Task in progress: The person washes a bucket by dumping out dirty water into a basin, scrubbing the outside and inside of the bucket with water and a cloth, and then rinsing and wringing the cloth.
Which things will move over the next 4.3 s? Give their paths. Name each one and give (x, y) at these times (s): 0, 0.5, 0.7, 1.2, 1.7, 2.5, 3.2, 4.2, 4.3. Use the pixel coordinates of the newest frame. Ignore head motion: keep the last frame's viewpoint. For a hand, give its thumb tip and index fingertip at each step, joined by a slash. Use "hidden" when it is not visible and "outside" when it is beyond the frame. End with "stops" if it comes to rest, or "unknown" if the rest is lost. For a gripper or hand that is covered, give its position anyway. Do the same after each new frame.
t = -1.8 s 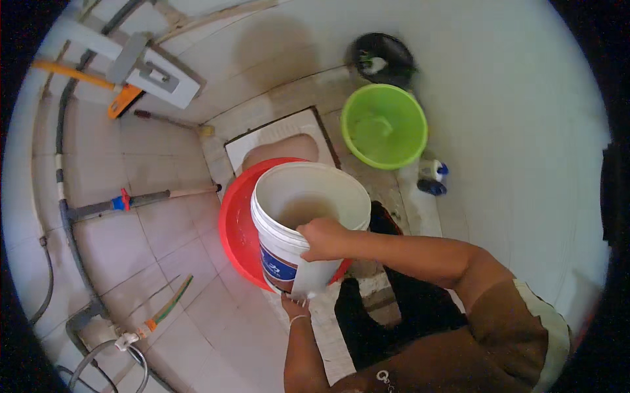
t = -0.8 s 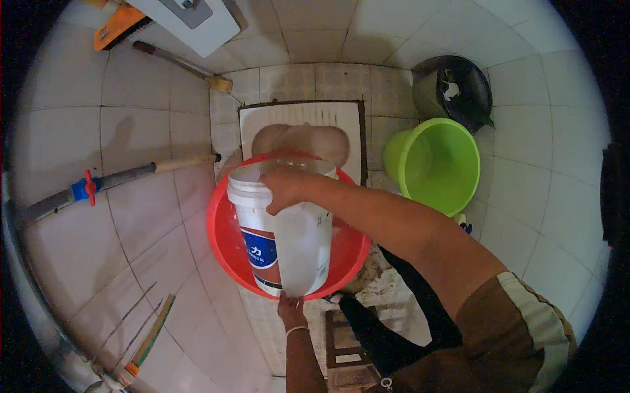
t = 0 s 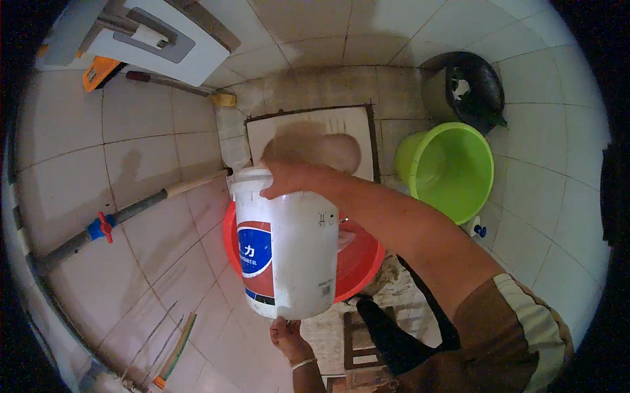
white plastic bucket with blue label: (286, 244) (296, 257) (308, 284) (302, 316) (295, 273) (298, 347) (289, 346) (288, 319) (287, 321)
left hand: (280, 320)/(282, 317) (296, 335)/(302, 331) (310, 348)/(311, 341) (324, 354)/(314, 348) (301, 308)/(302, 308) (303, 369)/(302, 360) (305, 368)/(295, 362) (275, 344)/(276, 342) (275, 345)/(276, 343)
right hand: (267, 196)/(264, 170) (279, 214)/(274, 185) (303, 288)/(294, 256) (306, 325)/(298, 304) (294, 271)/(290, 254) (334, 371)/(328, 365) (280, 332)/(267, 322) (327, 288)/(324, 282) (331, 289)/(328, 282)

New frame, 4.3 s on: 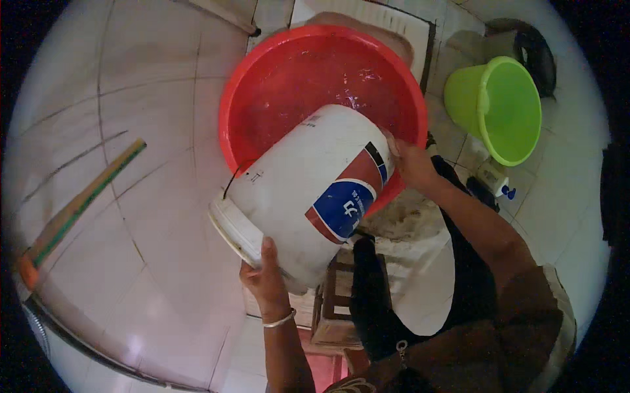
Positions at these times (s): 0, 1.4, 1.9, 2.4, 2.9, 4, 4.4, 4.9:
white plastic bucket with blue label: (304, 196) (318, 145) (321, 130) (339, 134) (324, 119) (306, 161) (305, 160) (311, 153)
pink cleaning cloth: hidden (323, 103) (320, 83) (347, 81) hidden (343, 194) (284, 122) (364, 162)
left hand: (269, 243)/(267, 240) (274, 183)/(284, 184) (260, 151)/(271, 149) (266, 162)/(276, 151) (254, 138)/(267, 129) (270, 110)/(293, 111) (270, 125)/(283, 125) (275, 129)/(277, 130)
right hand: (393, 156)/(388, 145) (309, 170)/(294, 154) (318, 125)/(308, 105) (349, 102)/(341, 86) (384, 101)/(383, 83) (345, 168)/(340, 154) (280, 115)/(283, 102) (328, 172)/(322, 149)

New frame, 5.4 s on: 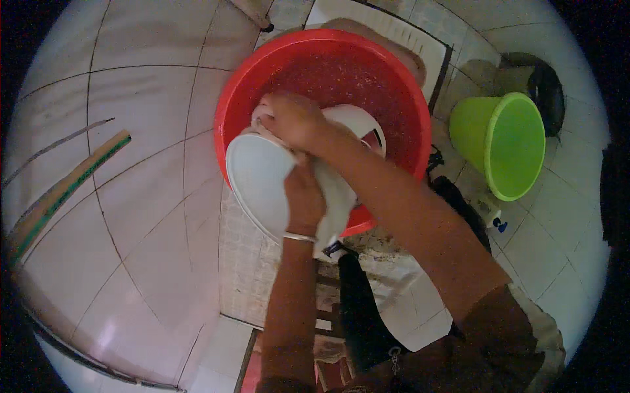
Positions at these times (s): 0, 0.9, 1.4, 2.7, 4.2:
white plastic bucket with blue label: (300, 175) (348, 175) (330, 179) (288, 193) (278, 206)
pink cleaning cloth: (266, 118) (351, 128) (359, 145) (327, 152) (286, 165)
left hand: (316, 157)/(323, 163) (353, 208)/(357, 213) (370, 206)/(366, 213) (341, 236)/(333, 225) (321, 235)/(315, 227)
right hand: (269, 118)/(271, 112) (376, 136)/(377, 133) (348, 154)/(345, 150) (312, 184)/(305, 175) (307, 228)/(298, 205)

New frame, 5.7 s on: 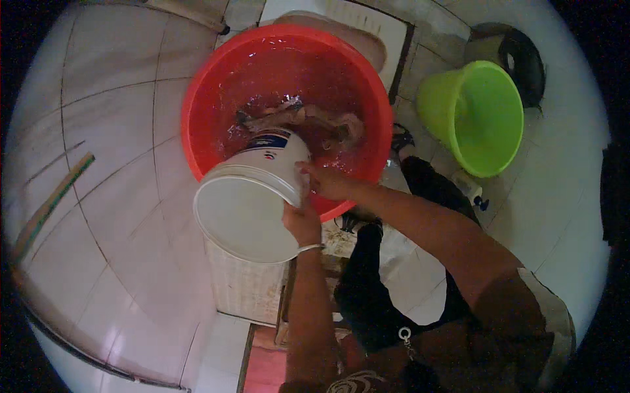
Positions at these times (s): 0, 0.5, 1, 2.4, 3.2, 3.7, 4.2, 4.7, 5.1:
white plastic bucket with blue label: (256, 192) (256, 181) (254, 175) (279, 196) (284, 203) (273, 209) (281, 201) (274, 187) (273, 198)
pink cleaning cloth: (310, 120) (317, 129) (310, 125) (333, 133) (247, 163) (298, 163) (325, 131) (306, 147) (314, 143)
left hand: (306, 191)/(290, 189) (229, 217)/(222, 215) (224, 205)/(214, 204) (269, 231)/(272, 238) (304, 221)/(300, 230) (307, 228)/(303, 234) (320, 241)/(316, 231) (305, 217)/(301, 220) (308, 234)/(303, 235)
right hand: (306, 195)/(299, 172) (333, 134)/(324, 130) (285, 128)/(283, 113) (316, 119)/(313, 111) (209, 174)/(215, 172) (273, 168)/(264, 155) (292, 135)/(286, 136) (274, 168)/(264, 157) (279, 157)/(273, 152)

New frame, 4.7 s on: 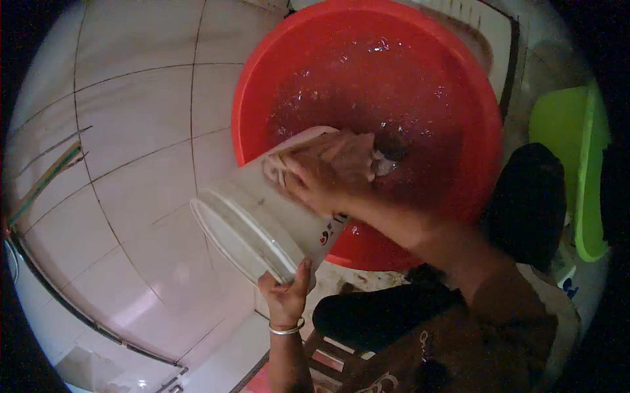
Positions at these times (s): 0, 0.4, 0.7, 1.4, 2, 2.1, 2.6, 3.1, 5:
white plastic bucket with blue label: (278, 206) (282, 221) (283, 229) (280, 227) (275, 222) (274, 220) (274, 213) (272, 226) (285, 224)
pink cleaning cloth: (335, 159) (355, 158) (335, 199) (321, 153) (313, 154) (312, 152) (356, 128) (317, 253) (334, 179)
left hand: (308, 263)/(304, 264) (312, 285)/(307, 283) (324, 305)/(320, 303) (317, 302)/(312, 299) (320, 303)/(315, 297) (321, 304)/(315, 296) (306, 296)/(299, 295) (292, 276)/(295, 281) (335, 305)/(336, 301)
right hand: (290, 182)/(282, 164) (309, 169)/(305, 161) (286, 226)/(276, 211) (293, 179)/(294, 153) (290, 184)/(292, 153) (290, 184)/(290, 151) (352, 116)/(353, 105) (294, 267)/(280, 259) (310, 218)/(302, 206)

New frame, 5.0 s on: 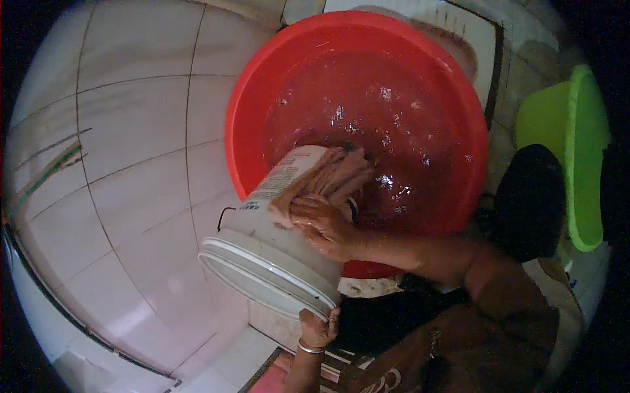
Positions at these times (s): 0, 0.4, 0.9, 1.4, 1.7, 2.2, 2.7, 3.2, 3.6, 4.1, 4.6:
white plastic bucket with blue label: (281, 228) (296, 230) (295, 225) (278, 232) (299, 219) (277, 217) (274, 225) (272, 224) (275, 218) (278, 220) (271, 230)
pink cleaning cloth: (325, 180) (358, 134) (369, 154) (312, 190) (367, 158) (333, 178) (351, 162) stops
left hand: (333, 307)/(334, 303) (323, 322)/(320, 316) (304, 285)/(293, 283) (295, 282)/(287, 280) (294, 280)/(289, 281) (270, 257)/(267, 260) (262, 265)/(257, 264) (263, 264)/(259, 264) (262, 261)/(258, 265) (268, 260)/(261, 264) (261, 270)/(254, 269)
right hand: (305, 221)/(296, 210) (342, 140)/(340, 132) (327, 162)/(328, 163) (287, 176)/(288, 177) (336, 179)/(333, 172) (304, 182)/(304, 157) (308, 208)/(307, 161) (308, 206)/(303, 168) (312, 185)/(308, 154) (315, 187)/(310, 153) (295, 215)/(297, 172)

